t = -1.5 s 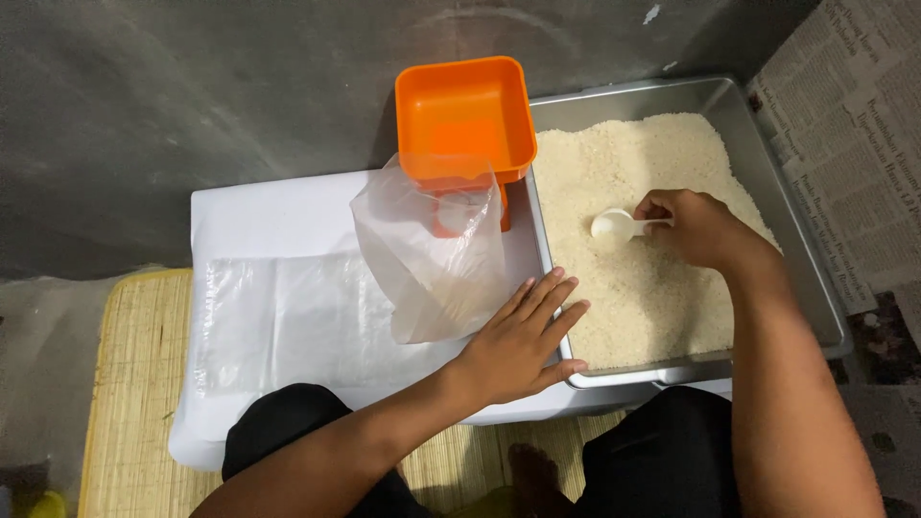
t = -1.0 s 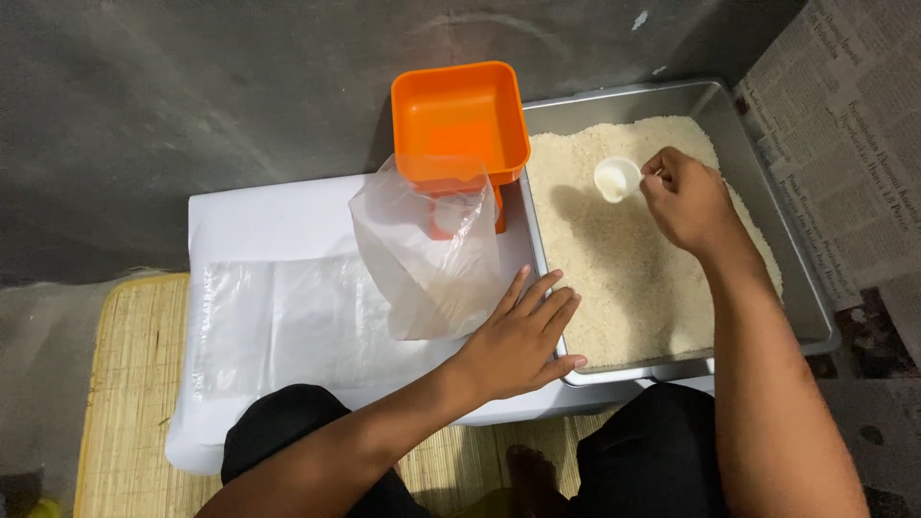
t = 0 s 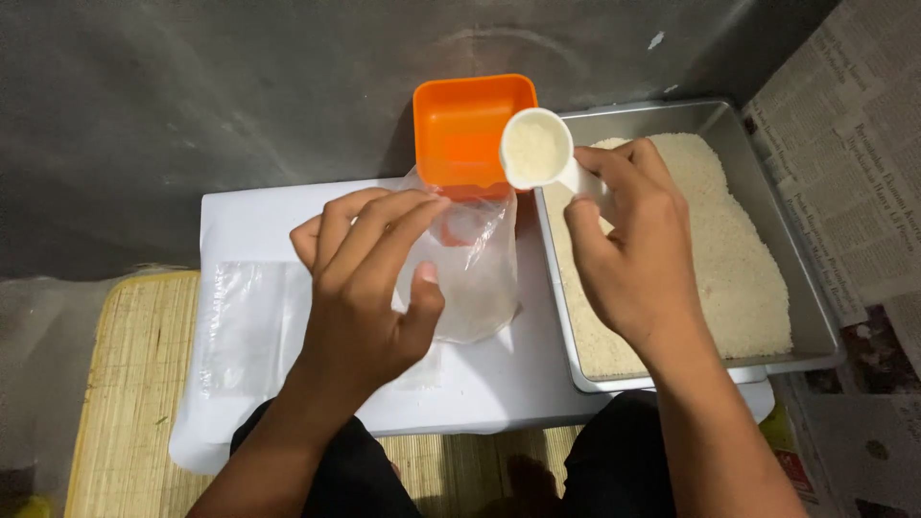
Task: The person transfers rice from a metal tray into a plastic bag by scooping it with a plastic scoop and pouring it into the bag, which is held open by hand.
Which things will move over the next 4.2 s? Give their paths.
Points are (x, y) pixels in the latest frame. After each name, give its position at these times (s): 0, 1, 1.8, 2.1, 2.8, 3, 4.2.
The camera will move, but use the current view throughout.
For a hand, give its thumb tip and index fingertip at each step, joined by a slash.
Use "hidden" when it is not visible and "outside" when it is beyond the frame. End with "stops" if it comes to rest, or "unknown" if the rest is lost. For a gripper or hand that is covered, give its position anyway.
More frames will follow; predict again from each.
white plastic scoop: (544, 152) (481, 172) (622, 199) (644, 229) (657, 232) (655, 220) (502, 162)
clear plastic bag with rice: (468, 266) (468, 267) (452, 257) (452, 257) (452, 257) (452, 257) (474, 267)
left hand: (436, 275)/(448, 204) (422, 257)/(443, 241) (595, 380)/(600, 321) (597, 376)/(594, 325) (595, 377)/(591, 322) (596, 379)/(591, 320) (457, 294)/(450, 230)
right hand: (583, 202)/(574, 164) (545, 205)/(519, 174) (666, 220)/(652, 210) (688, 242)/(675, 240) (695, 226)/(692, 251) (694, 216)/(689, 243) (531, 204)/(528, 152)

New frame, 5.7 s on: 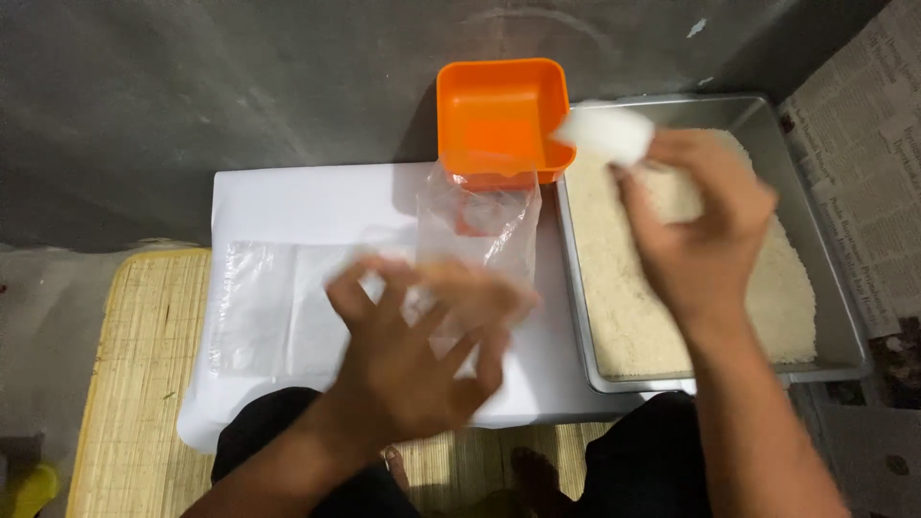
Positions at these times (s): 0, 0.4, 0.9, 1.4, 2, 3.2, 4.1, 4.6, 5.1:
white plastic scoop: (609, 137) (660, 155) (621, 224) (652, 208) (643, 203) (595, 141) (492, 173) (486, 174) (449, 200)
clear plastic bag with rice: (479, 237) (479, 237) (479, 237) (479, 237) (479, 237) (479, 237) (476, 261) (481, 261) (471, 261)
left hand: (502, 333)/(517, 304) (621, 414)/(628, 408) (609, 376)/(609, 306) (608, 378)/(607, 305) (605, 378)/(603, 306) (602, 370)/(594, 331) (431, 255)/(459, 228) (421, 243)/(437, 236) (401, 236)/(411, 240)
right hand: (618, 171)/(632, 149) (681, 186)/(686, 169) (654, 231)/(644, 224) (690, 195)/(684, 214) (624, 215)/(655, 190) (617, 191)/(624, 116) (549, 218)/(534, 172) (549, 215)/(531, 187) (508, 255)/(517, 228)

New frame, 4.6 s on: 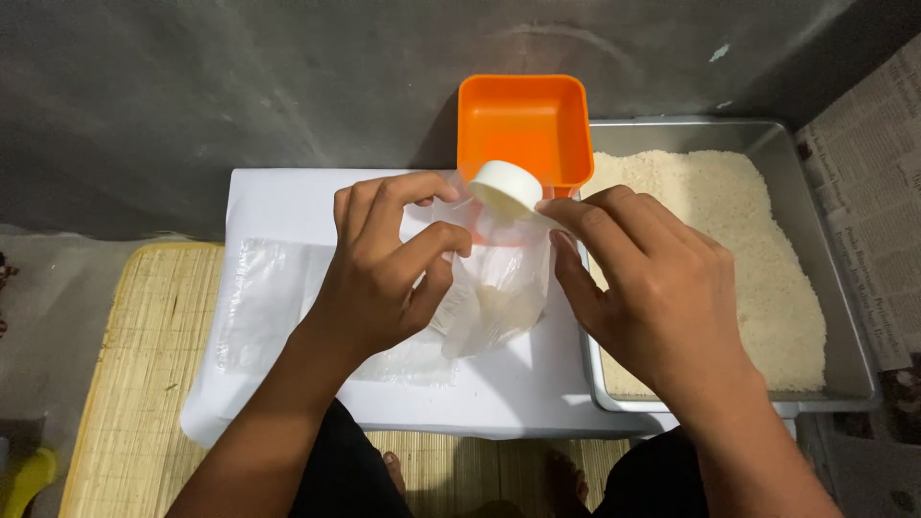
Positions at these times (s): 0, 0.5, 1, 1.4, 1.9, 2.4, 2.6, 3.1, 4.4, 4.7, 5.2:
white plastic scoop: (511, 191) (473, 215) (602, 129) (669, 107) (638, 216) (641, 242) (672, 209) (640, 130) (649, 138) (649, 216) (661, 233)
clear plastic bag with rice: (498, 276) (488, 276) (492, 250) (502, 244) (498, 248) (491, 251) (492, 251) (491, 255) (484, 268) stops
left hand: (441, 255)/(458, 250) (422, 247)/(431, 252) (381, 233)/(393, 246) (394, 236)/(409, 248) (414, 251)/(411, 259) (417, 246)/(412, 259) (416, 250)/(412, 261) (419, 258)/(413, 270) (607, 502)/(608, 498) (611, 411)/(633, 361) (616, 388)/(620, 320)
right hand: (572, 236)/(556, 207) (528, 273)/(540, 247) (621, 194)/(638, 180) (691, 161)/(703, 151) (674, 244)/(669, 232) (691, 246)/(672, 241) (719, 210)/(701, 212) (702, 147)/(682, 169) (683, 181)/(688, 165) (687, 241)/(682, 229) (702, 230)/(692, 237)

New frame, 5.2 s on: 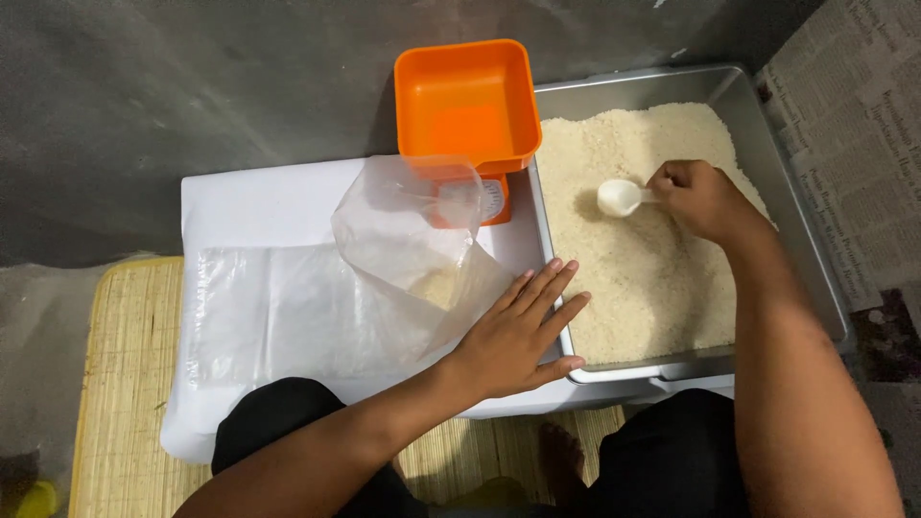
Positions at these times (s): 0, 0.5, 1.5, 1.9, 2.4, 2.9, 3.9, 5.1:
white plastic scoop: (623, 197) (589, 110) (414, 169) (474, 163) (600, 176) (599, 219) (523, 170) (445, 219)
clear plastic bag with rice: (417, 256) (417, 256) (411, 273) (422, 278) (422, 278) (449, 262) (450, 287) (446, 287)
left hand: (582, 360)/(582, 291) (549, 432)/(585, 469) (355, 224)/(372, 204) (356, 229)/(367, 185) (598, 461)/(591, 443) (471, 378)/(491, 346) (468, 419)/(417, 385) (454, 408)/(404, 375)
right hand: (662, 190)/(654, 197) (652, 106)/(639, 125) (493, 190)/(483, 177) (546, 160)/(545, 161) (646, 205)/(641, 192) (652, 231)/(628, 219) (602, 176)/(568, 174) (525, 248)/(510, 226)

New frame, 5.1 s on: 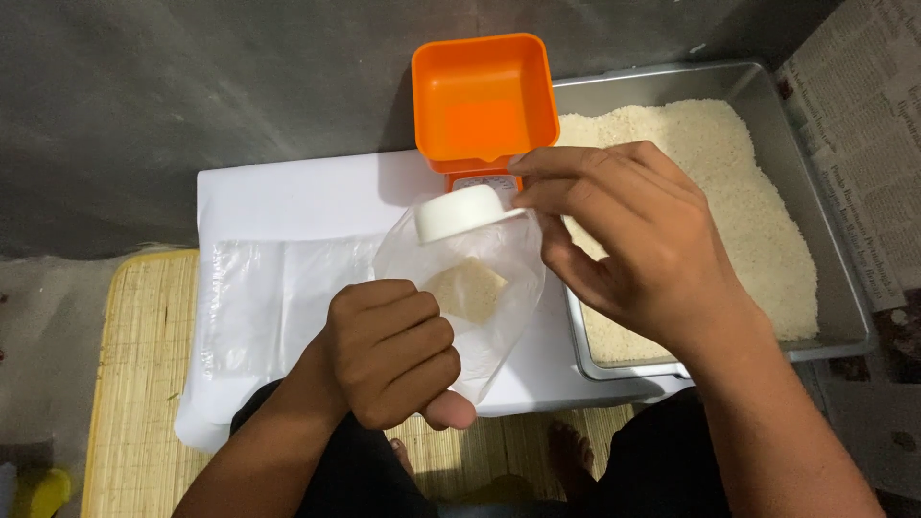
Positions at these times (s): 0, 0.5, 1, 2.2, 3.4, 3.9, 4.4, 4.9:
white plastic scoop: (465, 214) (549, 250) (515, 195) (635, 138) (486, 82) (423, 184) (444, 176) (469, 210)
clear plastic bag with rice: (468, 283) (456, 275) (428, 267) (450, 282) (443, 271) (449, 274) (451, 268) (454, 264)
left hand: (476, 405)/(424, 371) (446, 377)/(411, 350) (346, 327)/(346, 312) (548, 488)/(553, 496) (352, 226)/(339, 254) (357, 218)/(347, 245) (356, 214)/(348, 243) (339, 202)/(329, 233)
right hand: (547, 244)/(531, 222) (586, 265)/(570, 246) (583, 228)/(566, 219) (653, 148)/(668, 127) (537, 93)/(531, 92) (477, 197)/(479, 170) (486, 221)/(488, 187) (515, 261)/(515, 250)

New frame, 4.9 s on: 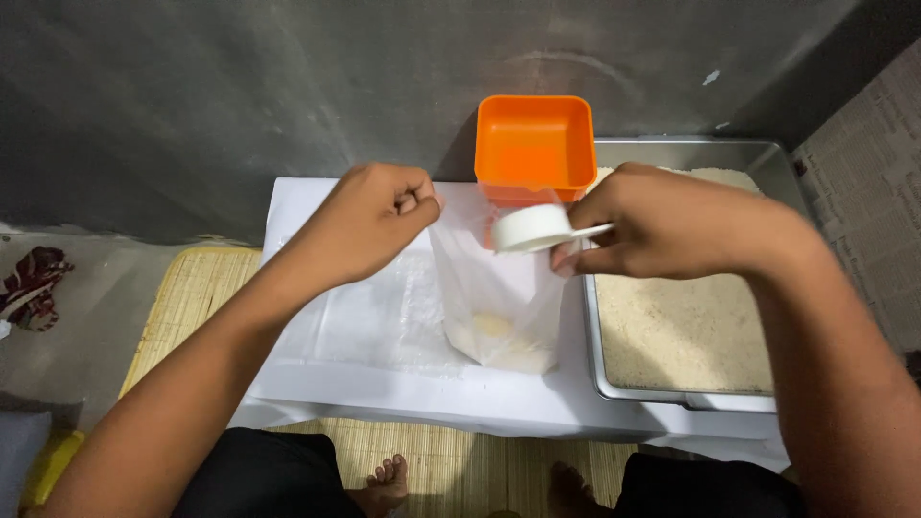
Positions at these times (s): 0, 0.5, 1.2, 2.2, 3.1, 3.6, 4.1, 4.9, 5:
white plastic scoop: (538, 229) (639, 77) (733, 184) (746, 179) (700, 242) (722, 202) (702, 257) (680, 232) (687, 219)
clear plastic bag with rice: (499, 288) (497, 261) (489, 271) stops
left hand: (434, 208)/(420, 233) (432, 200)/(411, 227) (631, 448)/(640, 416) (692, 307)/(682, 279) (681, 305)/(686, 293) (682, 303)/(686, 293) (681, 290)/(694, 282) (703, 274)/(720, 273) (726, 287)/(750, 288)
right hand: (574, 274)/(572, 267) (660, 111)/(645, 114) (736, 216)/(743, 193) (753, 201)/(753, 190) (724, 234)/(710, 235) (748, 202)/(729, 202) (723, 249)/(710, 253) (715, 234)/(689, 241) (723, 219)/(696, 223)

